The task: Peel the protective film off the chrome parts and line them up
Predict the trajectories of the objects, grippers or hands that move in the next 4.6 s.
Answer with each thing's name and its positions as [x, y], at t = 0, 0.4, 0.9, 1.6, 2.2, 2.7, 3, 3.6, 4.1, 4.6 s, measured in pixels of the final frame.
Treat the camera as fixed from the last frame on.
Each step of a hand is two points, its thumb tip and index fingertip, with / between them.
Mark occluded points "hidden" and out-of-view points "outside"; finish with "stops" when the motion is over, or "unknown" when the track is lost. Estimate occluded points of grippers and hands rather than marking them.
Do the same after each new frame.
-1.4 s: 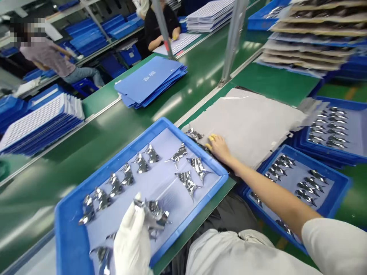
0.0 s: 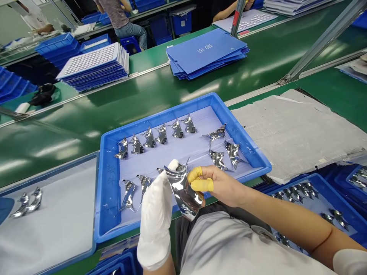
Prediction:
curved chrome part: [185, 192] [185, 192] [189, 192] [189, 197] [190, 199] [185, 189] [182, 187] [181, 185] [199, 142] [203, 120]
left hand: [166, 189]/[165, 171] [172, 176]/[168, 162] unknown
right hand: [190, 187]/[193, 189] [190, 186]/[193, 188] [188, 179]/[188, 185] [191, 191]/[194, 193] [192, 195]/[192, 196] [194, 195]/[190, 195] [192, 193]/[189, 197] [190, 195]/[191, 197] [199, 144]/[199, 146] [199, 119]/[202, 118]

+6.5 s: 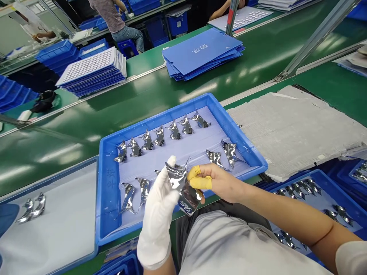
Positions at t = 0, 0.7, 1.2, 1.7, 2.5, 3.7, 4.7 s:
curved chrome part: [185, 188] [183, 197] [178, 191] [179, 198] [184, 194] [208, 111] [210, 120]
left hand: [180, 187]/[170, 162] [166, 173]/[170, 170] [164, 176]/[168, 164] [169, 177]/[176, 166] [168, 193]/[156, 175] [166, 177]/[166, 168] [126, 196]/[123, 196]
right hand: [188, 185]/[195, 188] [185, 185]/[191, 192] [183, 183]/[189, 188] [181, 194]/[189, 196] [188, 198]/[188, 197] [209, 116]/[208, 118] [213, 130]/[212, 131]

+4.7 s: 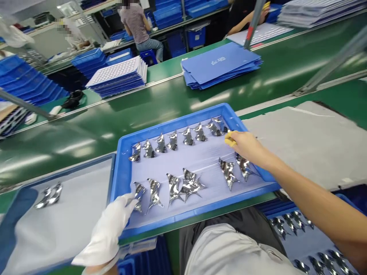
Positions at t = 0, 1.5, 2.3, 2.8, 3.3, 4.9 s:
curved chrome part: [226, 130] [222, 123] [223, 124] [220, 125] [214, 131] [223, 127]
curved chrome part: [138, 196] [138, 200] [138, 200] [138, 200] [135, 195] [159, 207]
left hand: [138, 196]/[135, 195] [138, 209]/[136, 210] unknown
right hand: [228, 139]/[227, 140] [225, 136]/[221, 138] [220, 139]/[217, 139] [217, 140]/[217, 139] [208, 125]/[208, 126] unknown

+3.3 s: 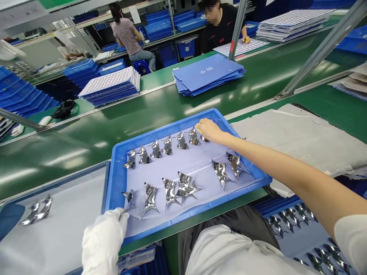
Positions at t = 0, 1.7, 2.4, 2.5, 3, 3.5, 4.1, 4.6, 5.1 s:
curved chrome part: [204, 134] [212, 129] stops
curved chrome part: [129, 201] [156, 205] [178, 195] [178, 197] [176, 199] [183, 199] [183, 205] [179, 198] [176, 207]
left hand: [121, 213]/[120, 214] [139, 190]/[138, 182] [180, 190]/[164, 169] [169, 187]/[163, 174] [152, 188]/[161, 180] [189, 199]/[168, 169] [172, 177]/[171, 179] [170, 181]/[171, 172] [168, 188]/[171, 174]

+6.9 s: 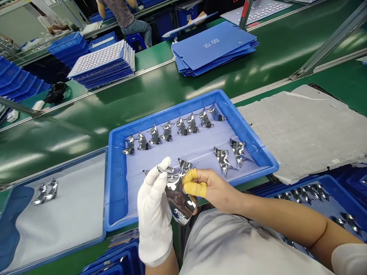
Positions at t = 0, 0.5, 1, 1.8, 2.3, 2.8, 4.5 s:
curved chrome part: [179, 196] [178, 192] [119, 189] [131, 186] stops
curved chrome part: [146, 173] [146, 173] [146, 173] [143, 182] [140, 197] [173, 186] [177, 195]
left hand: [162, 174]/[161, 161] [164, 171]/[168, 163] [123, 173]/[122, 176] [145, 190]/[146, 194] [146, 181]/[152, 181] unknown
right hand: [181, 188]/[187, 192] [180, 180]/[187, 189] [187, 174]/[183, 176] [185, 178]/[180, 181] [170, 187]/[161, 184] [179, 180]/[182, 183] [182, 178]/[188, 189]

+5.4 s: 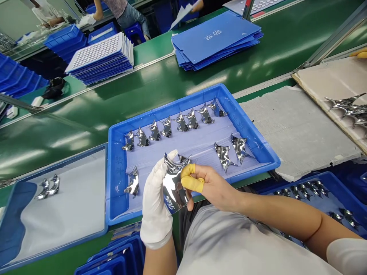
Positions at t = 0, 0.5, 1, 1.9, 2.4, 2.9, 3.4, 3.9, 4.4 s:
curved chrome part: [175, 187] hidden [179, 193] [183, 191] [135, 182] [142, 185] [142, 172] [142, 172] hidden
curved chrome part: [169, 174] [169, 174] [169, 174] [169, 174] [169, 174] [169, 174] [169, 172] [162, 186] [174, 180]
left hand: [163, 165]/[172, 153] [168, 167]/[178, 158] [158, 175]/[161, 160] [160, 170]/[164, 158] [128, 165]/[132, 165] [146, 168]/[144, 175] [171, 184]/[169, 183] [147, 180]/[150, 174] [163, 173]/[160, 155]
right hand: [178, 182]/[185, 185] [174, 197]/[183, 193] [181, 188]/[186, 191] [182, 184]/[185, 189] [179, 176]/[176, 173] [185, 174]/[181, 177] [185, 174]/[180, 176] [178, 176]/[167, 171] [182, 179]/[183, 179]

